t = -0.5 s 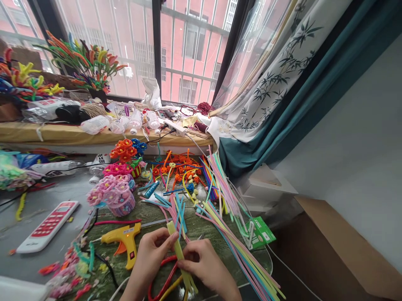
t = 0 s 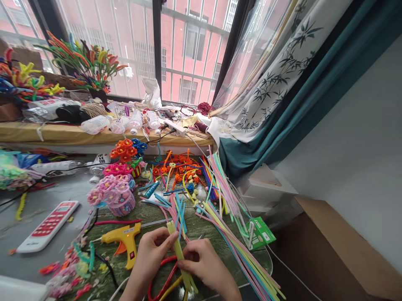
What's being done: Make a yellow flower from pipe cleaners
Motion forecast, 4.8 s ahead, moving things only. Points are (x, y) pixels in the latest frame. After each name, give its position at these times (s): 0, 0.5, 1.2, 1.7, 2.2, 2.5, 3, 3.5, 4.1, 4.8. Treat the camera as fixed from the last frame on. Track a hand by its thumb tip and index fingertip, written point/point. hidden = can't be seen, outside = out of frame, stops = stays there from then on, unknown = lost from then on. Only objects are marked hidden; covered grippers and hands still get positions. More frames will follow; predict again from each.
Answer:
bundle of pale yellow pipe cleaners: (180, 257) (180, 255) (177, 231) (174, 228) (178, 228) (178, 231) (184, 235) (187, 239) (187, 240) (184, 234)
left hand: (182, 233)/(171, 249) (185, 239)/(181, 245) (182, 214)/(176, 224) (178, 208)/(171, 220) (185, 220)/(181, 228) (184, 221)/(180, 229) (175, 226)/(185, 221) (176, 234)/(187, 221) (176, 234)/(188, 222) (173, 226)/(188, 221)
right hand: (177, 270)/(180, 271) (176, 267)/(182, 272) (169, 232)/(173, 242) (170, 238)/(173, 247) (172, 241)/(176, 250) (173, 241)/(176, 252) (175, 248)/(178, 256) (181, 246)/(181, 254) (189, 232)/(182, 255) (180, 248)/(185, 253)

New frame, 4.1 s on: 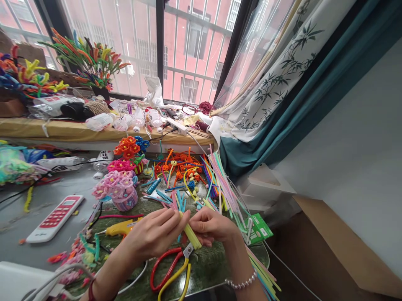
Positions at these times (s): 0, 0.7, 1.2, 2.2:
bundle of pale yellow pipe cleaners: (189, 232) (186, 227) (185, 232) (184, 239)
left hand: (178, 225)/(190, 215) (175, 219)/(189, 215) (184, 218)/(177, 236) (186, 220)/(178, 241)
right hand: (191, 224)/(184, 245) (182, 239)/(187, 245) (176, 248)/(198, 248) (176, 257)/(199, 254)

